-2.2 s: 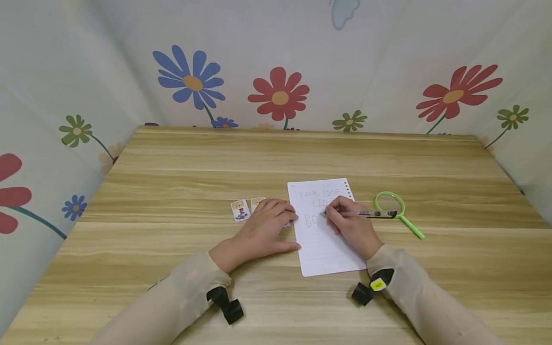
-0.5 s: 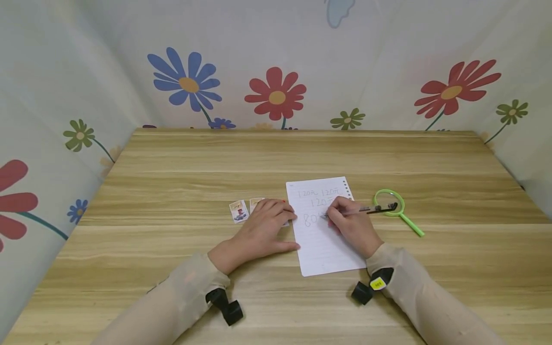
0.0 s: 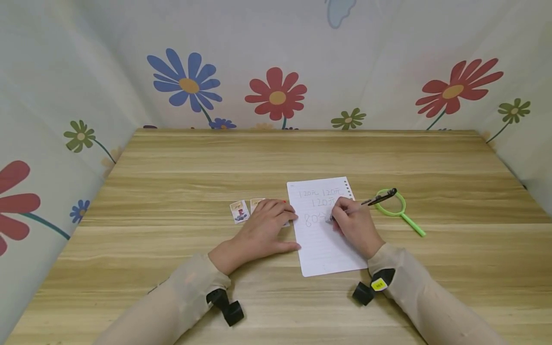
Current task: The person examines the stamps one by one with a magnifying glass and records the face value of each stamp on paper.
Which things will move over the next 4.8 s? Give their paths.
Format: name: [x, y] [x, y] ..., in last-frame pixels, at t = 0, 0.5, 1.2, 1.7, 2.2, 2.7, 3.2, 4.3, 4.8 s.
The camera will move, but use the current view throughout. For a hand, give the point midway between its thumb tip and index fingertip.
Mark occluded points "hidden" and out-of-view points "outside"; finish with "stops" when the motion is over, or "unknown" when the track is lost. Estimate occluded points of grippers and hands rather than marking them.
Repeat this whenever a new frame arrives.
black and clear pen: [363, 205] [362, 209] [363, 209] [366, 206] [375, 197] [380, 194] [372, 208] [359, 209] [368, 206]
right hand: [327, 212] [323, 211] [323, 209] [322, 205] [328, 191] [332, 186] [339, 194] [362, 188] [367, 182]

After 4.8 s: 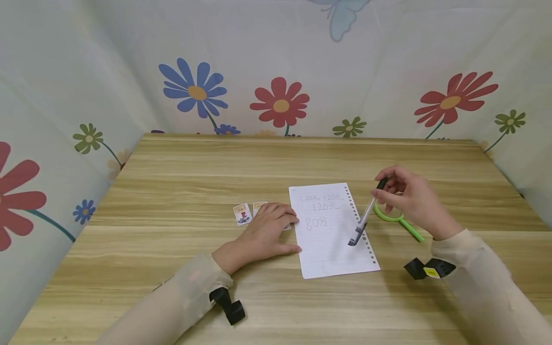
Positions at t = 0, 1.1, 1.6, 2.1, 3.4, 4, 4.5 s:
black and clear pen: [367, 211] [379, 217] [377, 227] [377, 237] stops
right hand: [367, 188] [366, 192] [361, 204] [357, 213] [374, 203] [393, 216] [404, 226]

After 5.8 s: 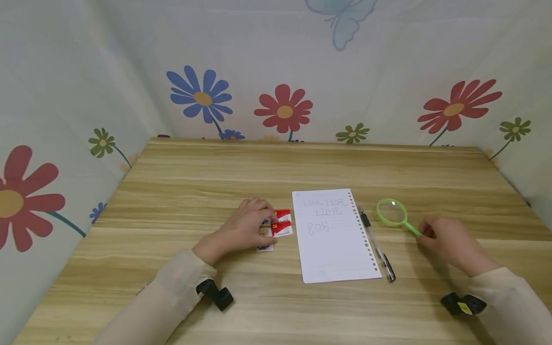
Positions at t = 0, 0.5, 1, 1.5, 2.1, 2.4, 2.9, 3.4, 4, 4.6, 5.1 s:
green magnifying glass: [402, 221] [390, 202] [351, 205] [313, 221] [298, 232] [298, 233] [302, 229] [322, 216] [364, 209] [390, 214] [396, 221]
left hand: [271, 230] [271, 230] [271, 230] [271, 230] [269, 229] [268, 228] [270, 228] [280, 225] [293, 232] [295, 235] [294, 237]
right hand: [409, 236] [398, 217] [361, 215] [326, 226] [314, 229] [312, 229] [317, 226] [334, 220] [368, 219] [393, 228] [398, 234]

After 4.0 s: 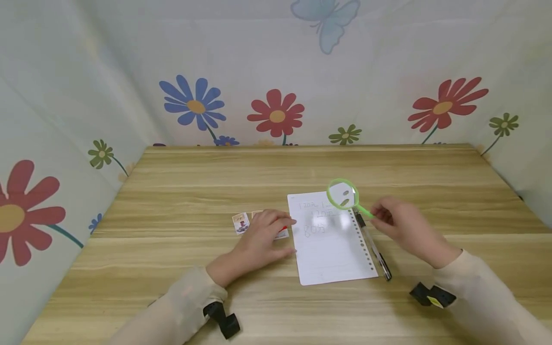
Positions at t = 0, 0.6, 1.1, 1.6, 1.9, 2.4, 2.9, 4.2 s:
black and clear pen: [373, 245] [373, 245] [373, 245] [373, 245] [373, 245] [373, 245] [373, 245] [363, 230]
green magnifying glass: [354, 204] [380, 206] [387, 214] [384, 225] [378, 221] stops
right hand: [364, 218] [389, 227] [395, 233] [396, 238] [393, 233] [378, 224] [361, 227] [356, 218]

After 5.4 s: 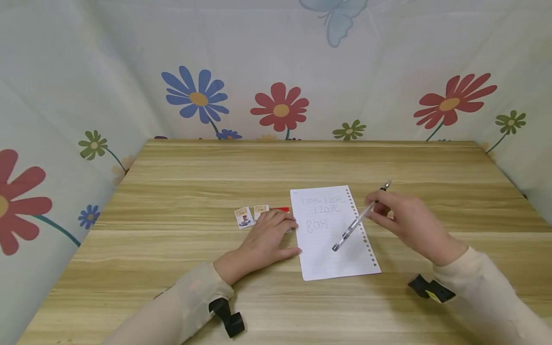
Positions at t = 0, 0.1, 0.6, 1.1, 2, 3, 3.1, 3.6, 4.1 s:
black and clear pen: [361, 217] [359, 216] [371, 197] [393, 189] [389, 213] [357, 231] stops
right hand: [358, 213] [357, 213] [358, 207] [361, 201] [343, 215] [315, 230] [316, 230] [319, 229] [322, 234]

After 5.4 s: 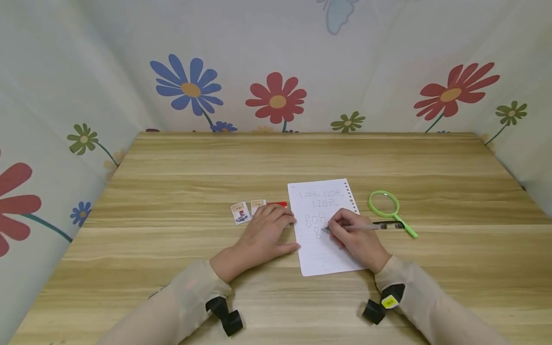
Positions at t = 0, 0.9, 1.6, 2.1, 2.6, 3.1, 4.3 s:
black and clear pen: [363, 227] [371, 223] stops
right hand: [322, 225] [331, 219] [329, 225] [335, 221] [329, 225] [335, 222] [331, 225]

